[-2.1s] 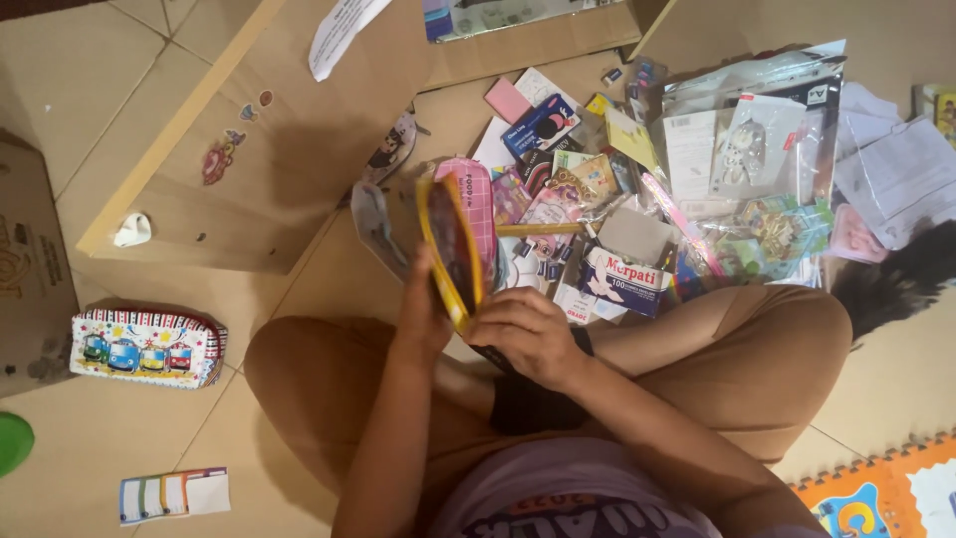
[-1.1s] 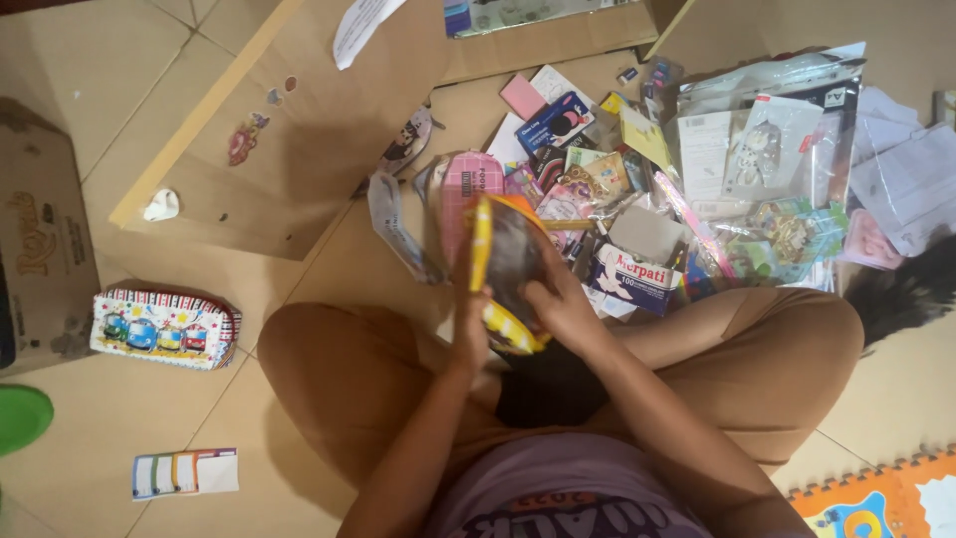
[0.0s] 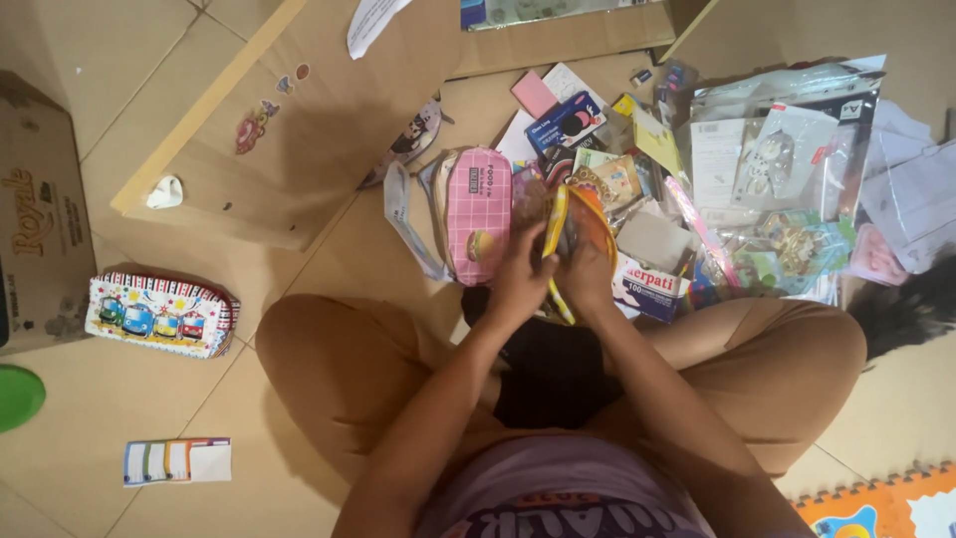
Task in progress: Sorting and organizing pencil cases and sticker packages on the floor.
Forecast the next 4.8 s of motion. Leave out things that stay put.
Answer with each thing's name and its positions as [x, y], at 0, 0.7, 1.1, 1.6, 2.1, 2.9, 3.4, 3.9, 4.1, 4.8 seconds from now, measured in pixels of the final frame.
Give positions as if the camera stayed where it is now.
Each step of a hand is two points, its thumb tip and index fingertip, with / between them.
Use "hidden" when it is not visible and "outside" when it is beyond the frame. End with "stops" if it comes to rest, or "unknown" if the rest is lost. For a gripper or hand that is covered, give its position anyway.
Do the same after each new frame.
yellow and orange pencil case: [574, 251] [577, 252] [581, 252] [588, 237] [588, 237] [582, 237] [592, 221] [588, 220] [595, 219] [608, 216]
white unicorn pencil case: [412, 223] [411, 219] [486, 238] [533, 283] [549, 298] [505, 260] [514, 261] [515, 264] [515, 266] [552, 274]
clear pack of pastel stickers: hidden hidden hidden hidden hidden hidden [573, 235] [568, 229] [565, 229] [636, 223]
left hand: [558, 252]/[543, 218] [392, 217]/[392, 207] [464, 219]/[462, 210] [529, 258]/[499, 213] [553, 294]/[536, 246] [476, 248]/[478, 216] [491, 246]/[530, 223] [492, 247]/[535, 234] [492, 246]/[532, 234] [537, 254]/[532, 217]
right hand: [557, 244]/[577, 203] [556, 258]/[585, 225] [571, 256]/[611, 211] [570, 230]/[570, 213] [582, 255]/[580, 234] [584, 254]/[607, 232] [558, 279]/[611, 229] [547, 255]/[599, 213] [547, 248]/[597, 210] [651, 211]/[643, 203]

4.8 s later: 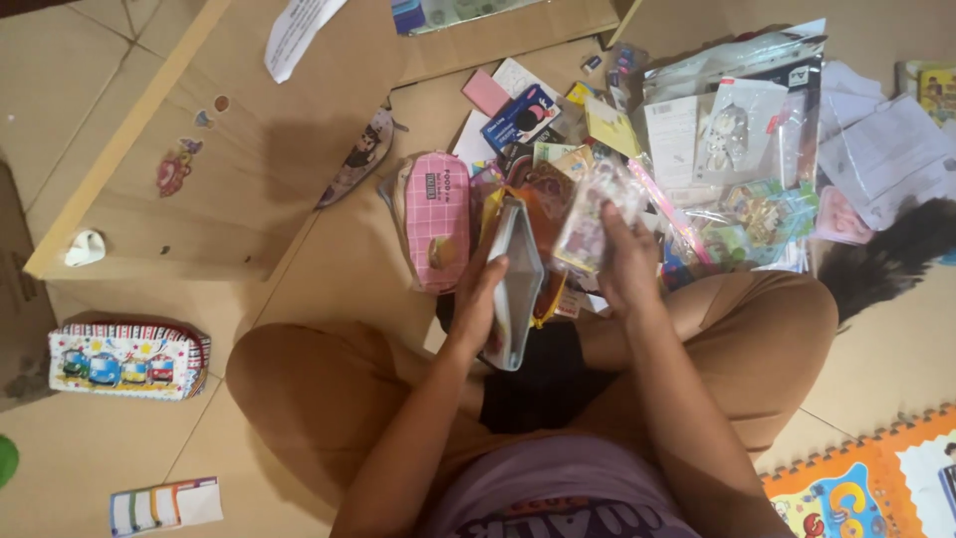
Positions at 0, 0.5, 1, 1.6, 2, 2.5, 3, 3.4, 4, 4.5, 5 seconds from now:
yellow and orange pencil case: [535, 239] [529, 255] [529, 255] [533, 258] [526, 256] [526, 267] [521, 247] stops
white unicorn pencil case: [511, 284] [529, 278] [483, 301] [459, 306] [455, 301] [464, 305] [479, 297] [477, 293] [456, 285] stops
clear pack of pastel stickers: [596, 218] [546, 252] [499, 279] hidden hidden hidden hidden hidden hidden hidden hidden
clear packet with red label: hidden hidden hidden hidden [525, 259] [536, 267] [558, 257] [495, 281] [458, 285] hidden hidden
left hand: [500, 260]/[494, 221] [526, 259]/[493, 211] [472, 289]/[442, 239] [435, 285]/[469, 249] [432, 278]/[469, 249] [444, 282]/[477, 250] [458, 287]/[447, 235] [458, 287]/[438, 236] [425, 274]/[416, 235] [428, 270]/[426, 238] [430, 270]/[427, 231]
right hand: [609, 206]/[602, 196] [540, 258]/[551, 244] [466, 310]/[467, 250] [499, 297]/[537, 261] [507, 280]/[529, 235] [552, 276]/[549, 251] [574, 268]/[569, 237] [514, 294]/[516, 261] [524, 270]/[511, 231] [538, 266]/[526, 240] [528, 269]/[525, 265]

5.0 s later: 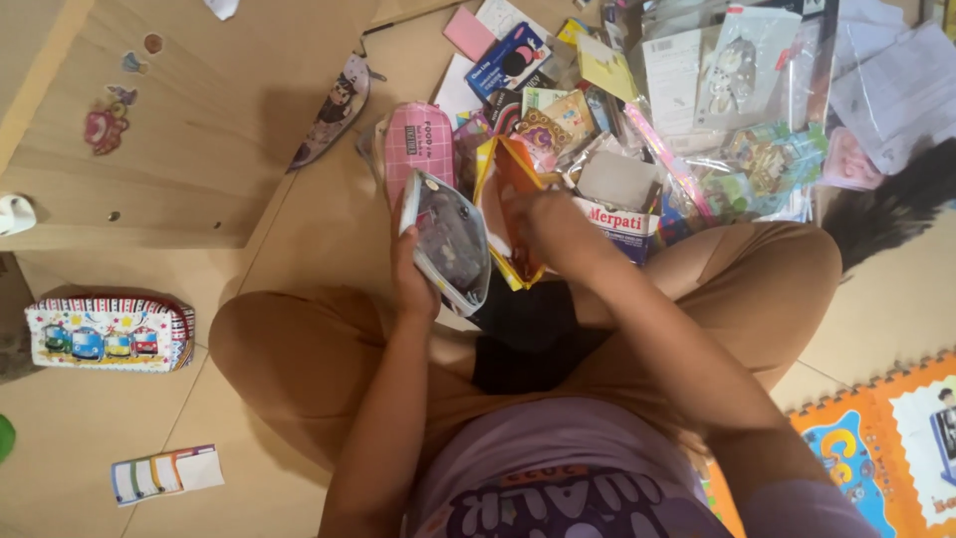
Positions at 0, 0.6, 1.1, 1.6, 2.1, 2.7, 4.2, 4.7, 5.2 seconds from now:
yellow and orange pencil case: [505, 209] [524, 205] [524, 208] [524, 213] [519, 215] [534, 214] [539, 207] [534, 206] [527, 206]
white unicorn pencil case: [447, 244] [447, 245] [448, 248] [447, 247] [447, 248] [452, 246] [451, 269] stops
left hand: [412, 234]/[409, 191] [412, 234]/[411, 190] [413, 235]/[413, 194] [412, 234]/[414, 195] [411, 233]/[408, 194] [416, 233]/[409, 191] [425, 243]/[475, 220] [423, 241]/[468, 216] [430, 241]/[478, 214]
right hand: [518, 229]/[515, 226] [511, 235]/[511, 222] [515, 240]/[516, 220] [502, 252]/[509, 239] [491, 247]/[496, 242] [514, 227]/[514, 200] [532, 206]/[506, 209] [541, 199]/[507, 205] [517, 235]/[522, 225]

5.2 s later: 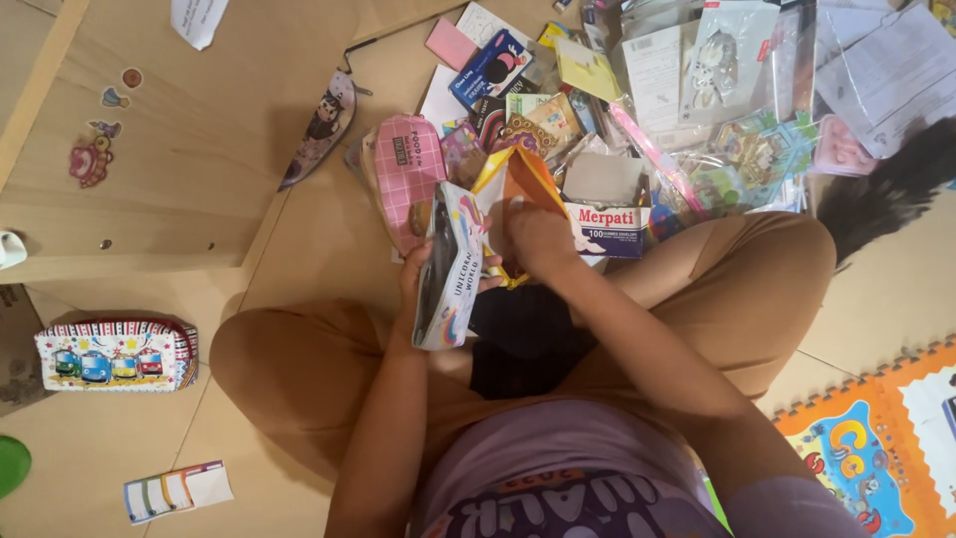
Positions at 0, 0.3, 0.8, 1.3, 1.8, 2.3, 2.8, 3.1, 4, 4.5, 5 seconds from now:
yellow and orange pencil case: [515, 202] [517, 201] [486, 189] [486, 189] [486, 189] [486, 189] [489, 209] [508, 212] [570, 181] [494, 214] [454, 231]
white unicorn pencil case: [450, 266] [449, 264] [469, 277] [472, 273] [468, 265] [456, 258] [436, 259] [435, 262] [412, 283] [432, 271] [461, 306]
small red portrait photo: hidden hidden [513, 221] [499, 226] [466, 278] hidden hidden hidden hidden hidden hidden
left hand: [423, 240]/[470, 213] [425, 240]/[470, 213] [447, 253]/[473, 246] [448, 261]/[456, 222] [440, 265]/[462, 240] [424, 254]/[446, 221] [405, 249]/[441, 210] [407, 250]/[438, 203] [382, 274]/[427, 210] [419, 268]/[409, 201] [391, 257]/[413, 210]
right hand: [512, 232]/[518, 222] [505, 235]/[506, 224] [509, 230]/[495, 231] [513, 231]/[499, 245] [462, 291]/[484, 283] [524, 213]/[484, 210] [482, 247]/[513, 204] [559, 238]/[571, 210] [586, 227]/[582, 200] [519, 210]/[523, 194] [434, 223]/[438, 211]

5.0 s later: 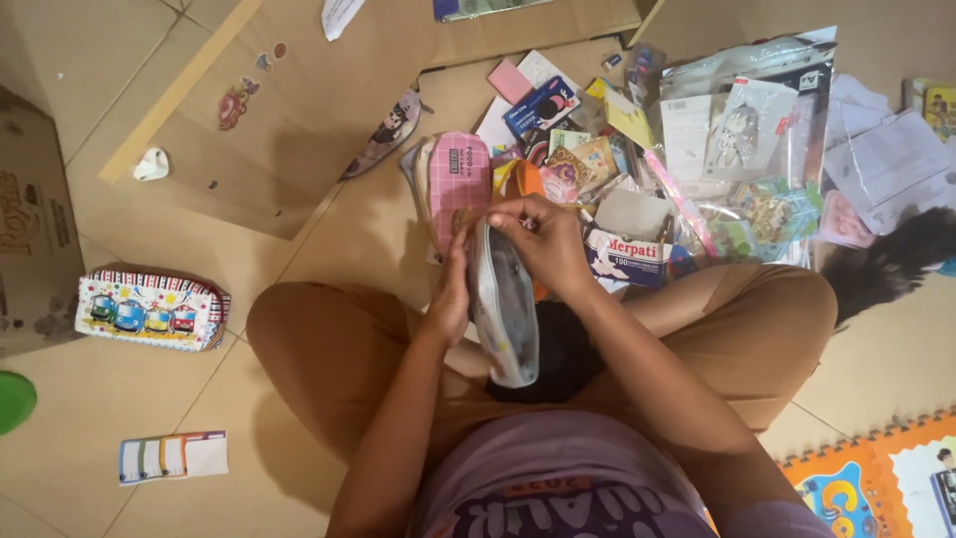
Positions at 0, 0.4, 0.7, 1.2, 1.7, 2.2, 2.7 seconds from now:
white unicorn pencil case: [505, 302] [469, 320] [465, 329] [480, 326] [495, 304] [491, 303] [489, 296]
small pink star charms: hidden [523, 253] [539, 281] [555, 301] [508, 373] [485, 376] [482, 349]
left hand: [451, 248]/[466, 213] [451, 247]/[483, 248] [445, 254]/[482, 250] [466, 247]/[501, 256] [459, 232]/[483, 222] [452, 227]/[484, 216] [451, 218]/[480, 208]
right hand: [494, 222]/[496, 212] [540, 209]/[495, 224] [547, 253]/[505, 238] [586, 246]/[572, 272] [513, 338]/[505, 363] [512, 342]/[508, 373] [516, 336]/[512, 369]

